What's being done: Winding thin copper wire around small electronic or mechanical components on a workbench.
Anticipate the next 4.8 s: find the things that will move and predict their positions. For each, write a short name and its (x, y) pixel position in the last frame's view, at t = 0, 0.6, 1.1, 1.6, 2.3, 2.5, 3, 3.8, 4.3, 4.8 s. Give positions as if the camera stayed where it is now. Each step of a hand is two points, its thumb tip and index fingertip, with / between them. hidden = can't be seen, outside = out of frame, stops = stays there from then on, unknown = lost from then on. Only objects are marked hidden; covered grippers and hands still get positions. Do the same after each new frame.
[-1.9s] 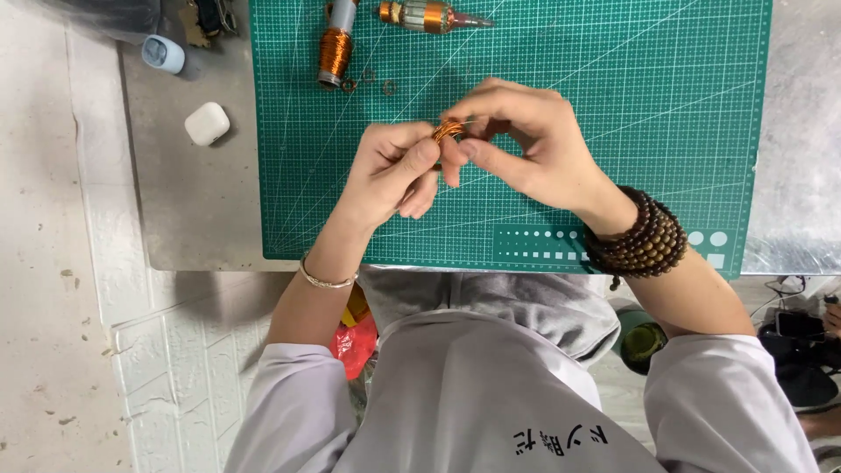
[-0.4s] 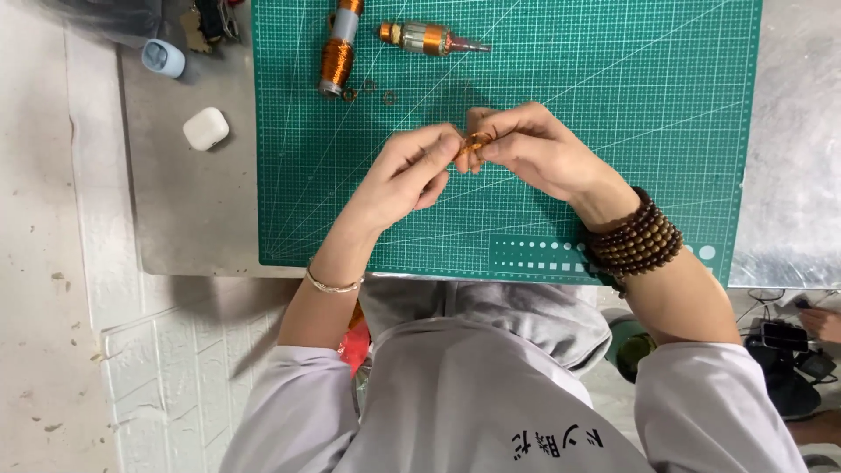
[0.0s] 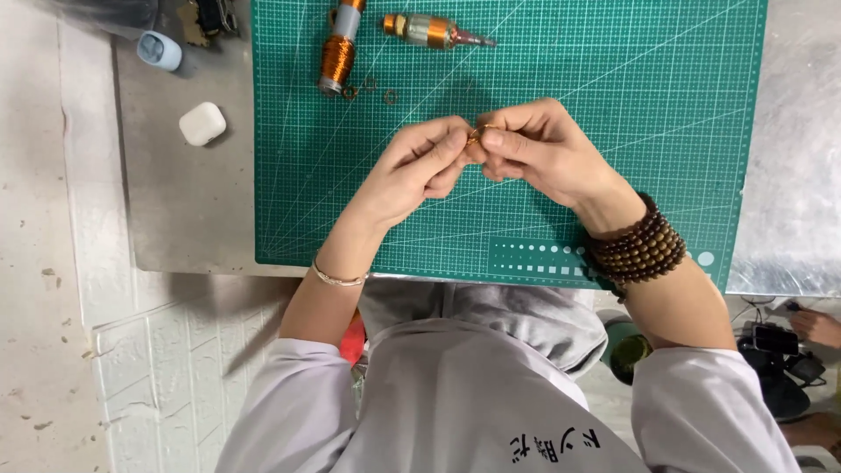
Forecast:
small copper wire coil: (477, 137) (477, 130) (469, 126) (468, 126) (465, 130) (467, 132) (472, 119) (480, 131) (475, 124) (474, 135)
left hand: (461, 127)/(473, 166) (465, 121)/(474, 156) (454, 107)/(466, 139) (449, 106)/(462, 134) (453, 109)/(471, 135) (452, 111)/(465, 144) (458, 110)/(471, 138) (487, 111)/(469, 155) (477, 103)/(457, 142) (476, 107)/(466, 138)
right hand: (481, 137)/(495, 173) (489, 117)/(496, 157) (482, 117)/(484, 148) (491, 104)/(476, 102) (469, 124)/(460, 110) (475, 117)/(467, 108) (470, 132)/(452, 109) (483, 129)/(486, 143) (469, 132)/(474, 136) (477, 125)/(472, 150)

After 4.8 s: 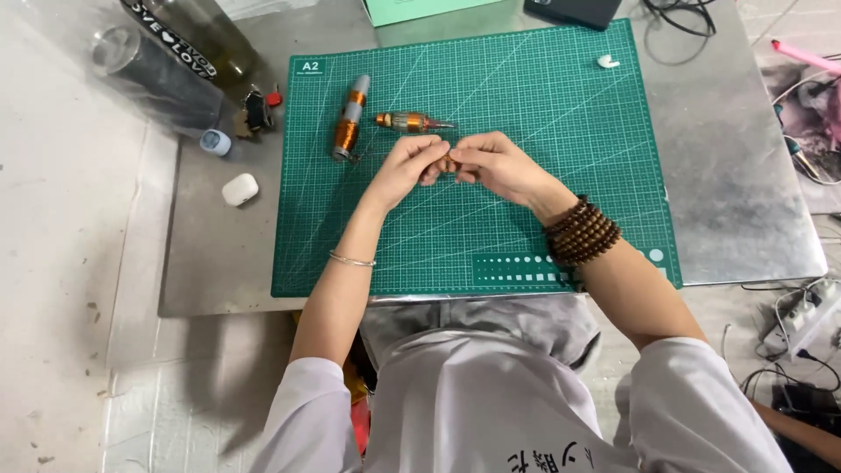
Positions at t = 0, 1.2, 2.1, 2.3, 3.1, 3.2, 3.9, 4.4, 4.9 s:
small copper wire coil: (449, 162) (454, 154) (449, 152) (451, 156) (447, 140) (444, 139) (448, 148) (409, 112) (442, 132)
left hand: (449, 145)/(444, 168) (449, 143)/(440, 171) (445, 127)/(442, 161) (447, 134)/(443, 162) (439, 126)/(444, 150) (432, 121)/(437, 143) (440, 135)/(442, 154) (388, 111)/(413, 102) (428, 132)/(449, 131)
right hand: (450, 152)/(448, 169) (457, 143)/(452, 157) (451, 141)/(451, 164) (449, 140)/(455, 164) (448, 133)/(450, 161) (452, 129)/(442, 159) (454, 138)/(450, 155) (455, 139)/(453, 147) (443, 145)/(436, 134)

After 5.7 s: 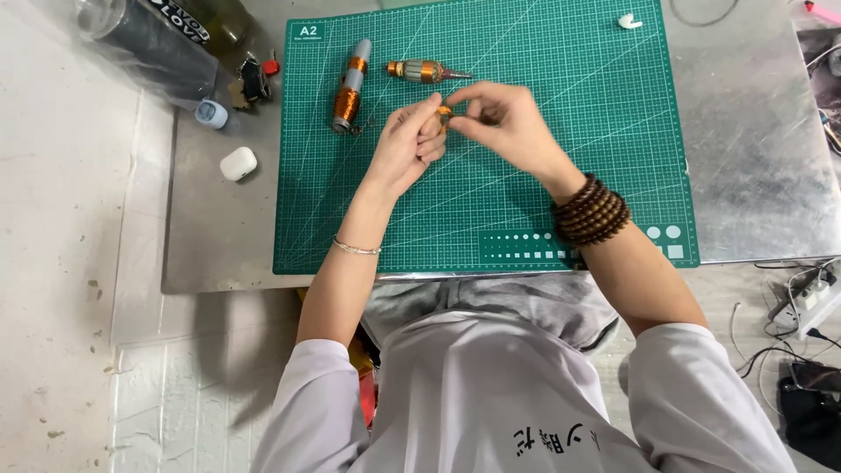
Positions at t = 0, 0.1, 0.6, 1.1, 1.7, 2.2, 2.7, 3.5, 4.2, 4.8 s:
small copper wire coil: (443, 113) (430, 114) (419, 84) (448, 111) (395, 95) (298, 72) (179, 56) (428, 180) (454, 190) (445, 179)
small motor armature with pointed shaft: (424, 71) (424, 71) (424, 71) (424, 71) (427, 90) (443, 67) (472, 27) hidden hidden hidden
left hand: (437, 99)/(422, 138) (419, 90)/(411, 129) (403, 87)/(422, 70) (447, 116)/(447, 139) (375, 91)/(385, 104) (273, 80)/(287, 94) (157, 88)/(165, 83) (411, 175)/(448, 174) (432, 179)/(451, 214) (426, 187)/(460, 186)
right hand: (454, 118)/(448, 109) (471, 98)/(465, 97) (448, 125)/(444, 121) (458, 116)/(454, 112) (489, 80)/(489, 93) (508, 79)/(517, 93) (494, 162)/(491, 173) (518, 258)/(495, 144) (463, 211)/(460, 170) (476, 181)/(467, 176)

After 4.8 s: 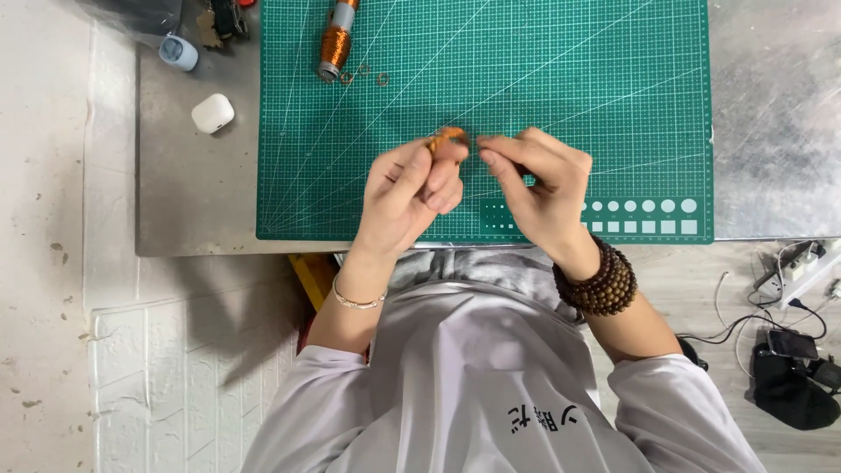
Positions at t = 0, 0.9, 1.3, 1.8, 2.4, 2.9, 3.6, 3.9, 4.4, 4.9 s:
small copper wire coil: (448, 143) (456, 165) (436, 106) (460, 151) (440, 100) (434, 122) (440, 119) (436, 106) (404, 75) (459, 129)
left hand: (427, 152)/(466, 152) (442, 178)/(473, 189) (449, 125)/(463, 106) (445, 164)/(475, 175) (448, 123)/(462, 97) (412, 133)/(450, 148) (417, 120)/(458, 132) (418, 111)/(462, 110) (412, 95)/(434, 71) (453, 139)/(478, 149)
right hand: (484, 147)/(475, 141) (494, 127)/(485, 127) (464, 170)/(458, 169) (495, 113)/(486, 110) (464, 161)/(460, 159) (477, 121)/(472, 128) (497, 121)/(479, 121) (483, 129)/(471, 129) (473, 133)/(467, 131) (483, 113)/(477, 109)

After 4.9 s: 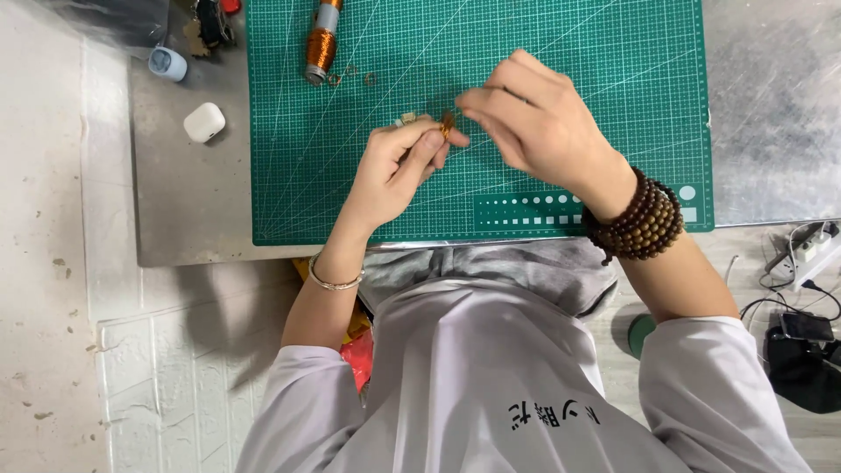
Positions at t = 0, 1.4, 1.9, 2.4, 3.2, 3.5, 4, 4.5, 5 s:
small copper wire coil: (447, 126) (440, 152) (456, 164) (399, 95) (371, 78) (410, 98) (385, 123) (402, 125) (438, 149)
left hand: (441, 137)/(468, 146) (432, 157)/(458, 173) (447, 178)/(473, 189) (411, 114)/(441, 118) (363, 101)/(391, 73) (420, 114)/(440, 95) (371, 138)/(405, 135) (376, 122)/(415, 141) (421, 143)/(436, 167)
right hand: (469, 108)/(464, 105) (477, 117)/(472, 122) (479, 113)/(467, 113) (437, 177)/(445, 177) (461, 128)/(451, 139) (455, 149)/(454, 146) (460, 124)/(459, 130) (446, 186)/(434, 154) (437, 161)/(431, 170)

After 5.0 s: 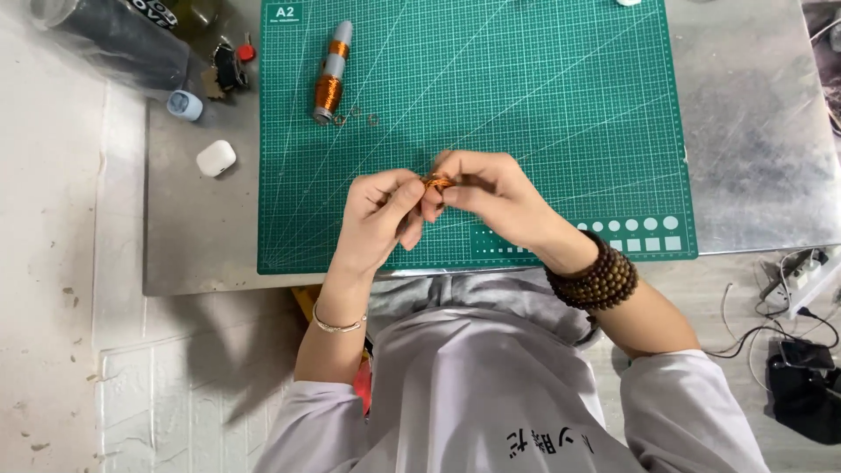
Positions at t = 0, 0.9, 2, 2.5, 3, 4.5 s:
small copper wire coil: (438, 184) (442, 183) (454, 168) (455, 189) (457, 207) (461, 190)
left hand: (422, 179)/(436, 201) (431, 182)/(443, 205) (446, 173)/(452, 165) (434, 178)/(445, 199) (445, 197)/(453, 230) (453, 196)/(450, 168)
right hand: (437, 195)/(431, 203) (461, 187)/(444, 167) (464, 169)/(456, 162) (465, 176)/(463, 204) (469, 190)/(482, 215) (471, 177)/(469, 207)

